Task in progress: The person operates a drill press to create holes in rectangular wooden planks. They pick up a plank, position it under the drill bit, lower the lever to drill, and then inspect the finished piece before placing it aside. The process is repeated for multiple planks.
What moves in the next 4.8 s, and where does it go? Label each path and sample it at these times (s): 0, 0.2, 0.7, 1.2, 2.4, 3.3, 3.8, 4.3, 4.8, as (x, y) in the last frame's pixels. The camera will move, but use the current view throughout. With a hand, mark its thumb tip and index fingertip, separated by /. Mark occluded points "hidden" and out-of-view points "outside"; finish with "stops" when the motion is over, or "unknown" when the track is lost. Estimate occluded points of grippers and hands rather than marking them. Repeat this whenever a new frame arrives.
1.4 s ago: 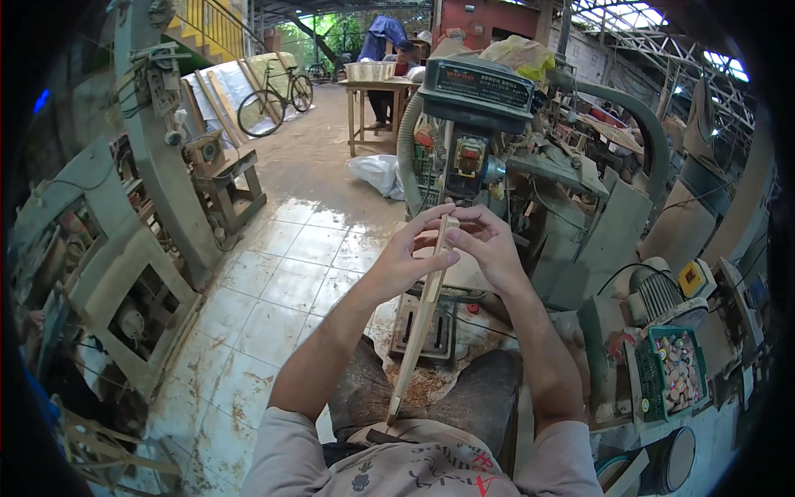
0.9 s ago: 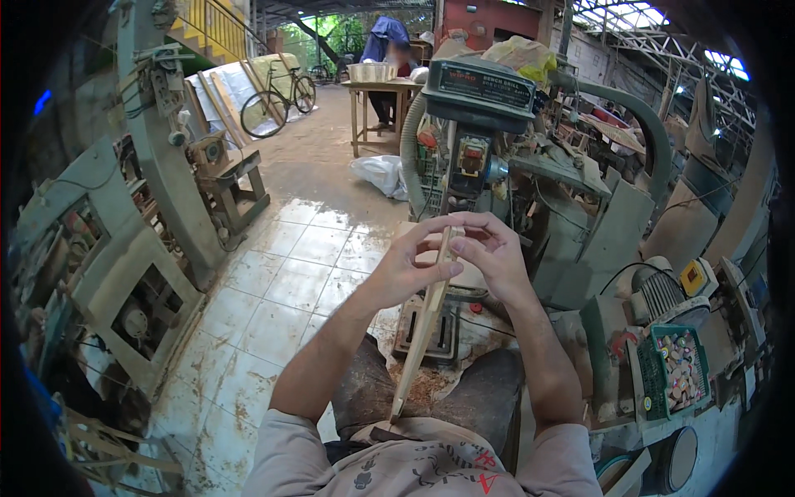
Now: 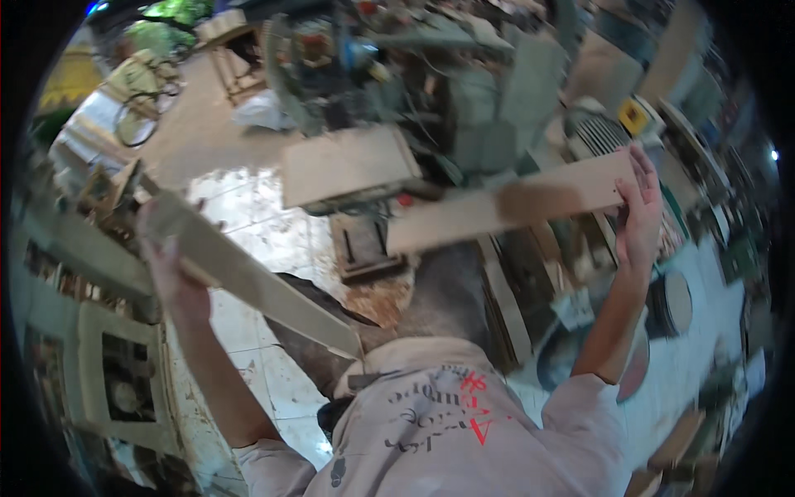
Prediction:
wooden template jig with edge stops: (242, 276) (254, 277) (270, 269) (275, 270) (273, 268) (278, 264) (279, 260) (295, 236) (316, 197)
rectangular wooden plank: (515, 203) (540, 230) (529, 284) (513, 296) stops
rectangular wooden plank: (637, 358) (637, 358) (637, 358) (637, 358) (637, 358) (653, 350) (703, 333) (643, 311) (376, 155)
left hand: (175, 233)/(155, 197) (171, 233)/(154, 192) (194, 211)/(173, 164) (201, 206)/(179, 160) (192, 200)/(181, 158) (226, 227)/(233, 192) (239, 247)/(251, 213) (259, 233)/(308, 205) (264, 195)/(333, 154)
right hand: (620, 181)/(624, 154) (614, 263)/(621, 245) (560, 330)/(569, 324) (532, 349)/(541, 343) (546, 335)/(550, 332) (638, 349)/(640, 347) (679, 331)/(667, 313) (615, 265)/(600, 225) (354, 200)/(384, 120)

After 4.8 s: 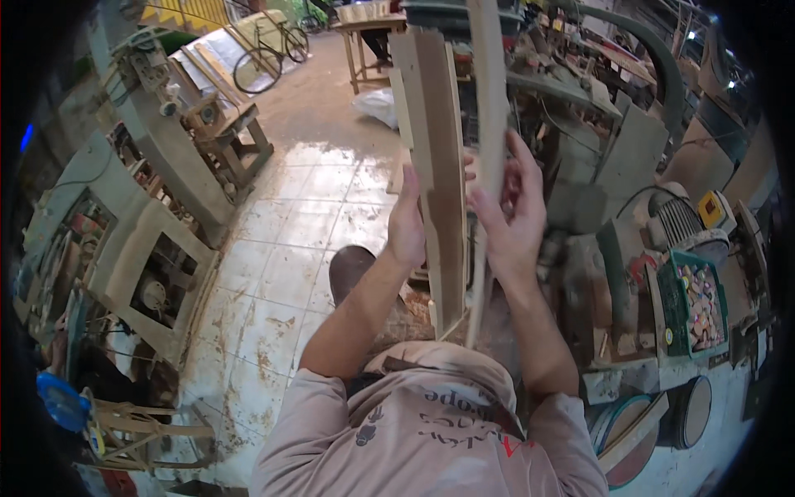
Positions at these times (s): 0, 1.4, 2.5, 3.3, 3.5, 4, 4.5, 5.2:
wooden template jig with edge stops: (437, 180) (464, 196) (448, 192) (438, 175) (433, 176) (447, 224) (446, 230) (430, 217)
rectangular wooden plank: (491, 168) (481, 193) (462, 188) (454, 174) (450, 175) (457, 224) (457, 230) (457, 217)
left hand: (397, 162)/(460, 153) (443, 136)/(492, 138) (424, 133)/(471, 136) (419, 162)/(468, 158) (421, 165)/(462, 160) (444, 222)/(463, 212) (462, 235)/(460, 216) (420, 218)/(428, 200)
right hand: (471, 189)/(508, 140) (456, 172)/(495, 127) (443, 188)/(478, 150) (443, 219)/(469, 177) (442, 223)/(462, 183) (459, 141)/(472, 94) (450, 153)/(466, 109) (450, 208)/(445, 190)

